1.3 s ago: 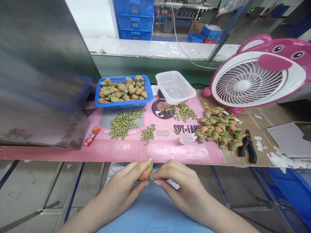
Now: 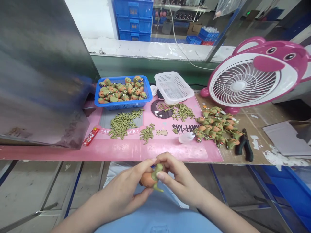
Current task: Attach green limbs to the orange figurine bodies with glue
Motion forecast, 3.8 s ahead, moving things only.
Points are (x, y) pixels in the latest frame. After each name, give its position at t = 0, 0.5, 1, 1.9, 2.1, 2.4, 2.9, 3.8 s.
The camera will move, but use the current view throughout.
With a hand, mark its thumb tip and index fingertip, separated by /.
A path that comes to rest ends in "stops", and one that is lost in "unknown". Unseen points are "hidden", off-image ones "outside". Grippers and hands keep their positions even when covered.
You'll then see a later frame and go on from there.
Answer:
orange and green figurine: (150, 178) (151, 186) (152, 188) (149, 172) stops
small green limb: (158, 188) (156, 201) (157, 202) hidden hidden hidden hidden hidden
left hand: (147, 186)/(158, 161) (160, 215)/(150, 191) (163, 214)/(149, 196) (141, 165)/(152, 177) (142, 161)/(156, 177) (145, 161)/(155, 175) (151, 157)/(152, 178) (155, 170)/(154, 174)
right hand: (159, 172)/(155, 165) (161, 185)/(157, 177) (159, 185)/(156, 178) (154, 175)/(153, 165) (154, 173)/(154, 165) (156, 171)/(156, 165) (150, 178)/(146, 155) (154, 184)/(150, 159)

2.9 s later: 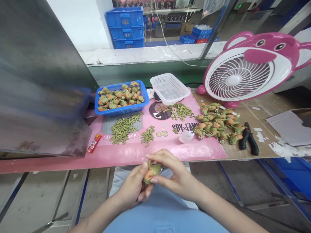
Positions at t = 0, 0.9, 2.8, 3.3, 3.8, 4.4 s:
clear plastic glue bottle: (187, 137) (187, 137) hidden (193, 199) stops
left hand: (150, 159)/(153, 180) (154, 171)/(155, 175) (143, 164)/(149, 163) stops
right hand: (151, 179)/(145, 158) (154, 185)/(148, 161) unknown

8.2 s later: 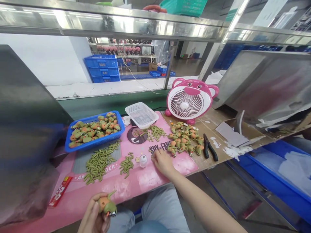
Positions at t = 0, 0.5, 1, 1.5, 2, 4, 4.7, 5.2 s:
orange and green figurine: hidden (114, 204) (130, 204) (135, 204) (134, 207) (193, 145) hidden hidden
clear plastic glue bottle: (143, 161) (143, 161) (143, 161) (143, 161) (143, 161) (143, 161) (144, 164) (150, 161)
small green limb: hidden (120, 193) (138, 194) hidden hidden hidden hidden hidden
small green limb: hidden (156, 158) (145, 176) (132, 194) (130, 196) hidden hidden hidden
right hand: (151, 157)/(153, 156) (154, 156)/(154, 155) (147, 171)/(151, 170) (138, 190)/(147, 190) (137, 193)/(145, 202) (182, 141)/(184, 141) (142, 166)/(142, 160) (146, 163)/(148, 155)

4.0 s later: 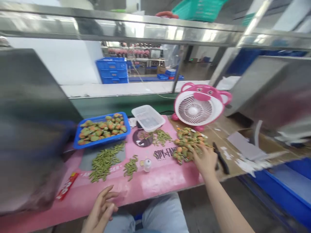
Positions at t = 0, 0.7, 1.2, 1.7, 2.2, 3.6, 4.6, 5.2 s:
orange and green figurine: hidden hidden (107, 122) (119, 185) (122, 217) (122, 218) (124, 217) (109, 202)
clear plastic glue bottle: (147, 166) (148, 168) (154, 165) (162, 183) outside outside (131, 229) (148, 193)
right hand: (189, 148)/(191, 148) (145, 170)/(146, 163) (149, 167)/(153, 160) (160, 187)/(159, 175) outside/(154, 213) outside/(148, 219) outside/(147, 216) (154, 195)/(159, 190)

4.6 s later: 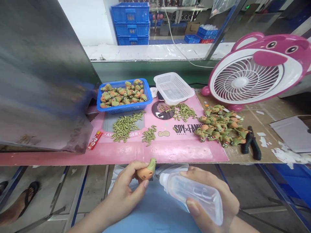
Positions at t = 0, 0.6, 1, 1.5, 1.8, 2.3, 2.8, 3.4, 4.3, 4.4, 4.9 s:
orange and green figurine: (146, 172) (132, 158) (128, 154) (133, 164) (128, 167) (141, 169) (147, 172) (148, 174) (151, 185) stops
clear plastic glue bottle: hidden (181, 158) (180, 135) (176, 136) stops
small green limb: hidden hidden hidden hidden hidden (152, 181) (154, 181) (155, 183) (157, 199) stops
left hand: (145, 180)/(150, 172) (134, 162)/(133, 156) (130, 156)/(128, 151) (136, 168)/(132, 162) (130, 171)/(128, 164) (140, 177)/(143, 167) (141, 180)/(154, 169) (141, 182)/(156, 174) (165, 216)/(151, 189) (165, 214)/(151, 188) (164, 215)/(149, 191)
right hand: (191, 196)/(182, 178) (178, 161)/(182, 157) (174, 138)/(178, 132) (154, 151)/(152, 147) (140, 148)/(143, 144) (157, 182)/(157, 185) (156, 184)/(158, 185) (156, 186)/(159, 187) (160, 185)/(156, 174) (160, 185)/(156, 174) (159, 186)/(153, 174)

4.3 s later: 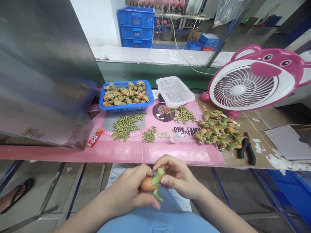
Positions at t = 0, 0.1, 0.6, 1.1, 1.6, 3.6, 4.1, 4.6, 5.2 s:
orange and green figurine: (151, 182) (151, 182) (151, 184) (151, 183) (150, 182) (147, 170) stops
clear plastic glue bottle: (177, 138) (177, 138) (177, 138) (177, 138) (177, 138) hidden (197, 202) (194, 201) (194, 203)
small green limb: (157, 195) (157, 196) (157, 197) (156, 196) (156, 194) (154, 162) stops
left hand: (165, 211)/(151, 186) (165, 209)/(151, 186) (164, 210)/(149, 189) (166, 206)/(153, 189) (164, 205)/(152, 188) (140, 170)/(147, 161) stops
right hand: (161, 182)/(156, 172) (161, 182)/(156, 172) (159, 183)/(154, 172) (156, 193)/(153, 172) (156, 191)/(152, 171) unknown

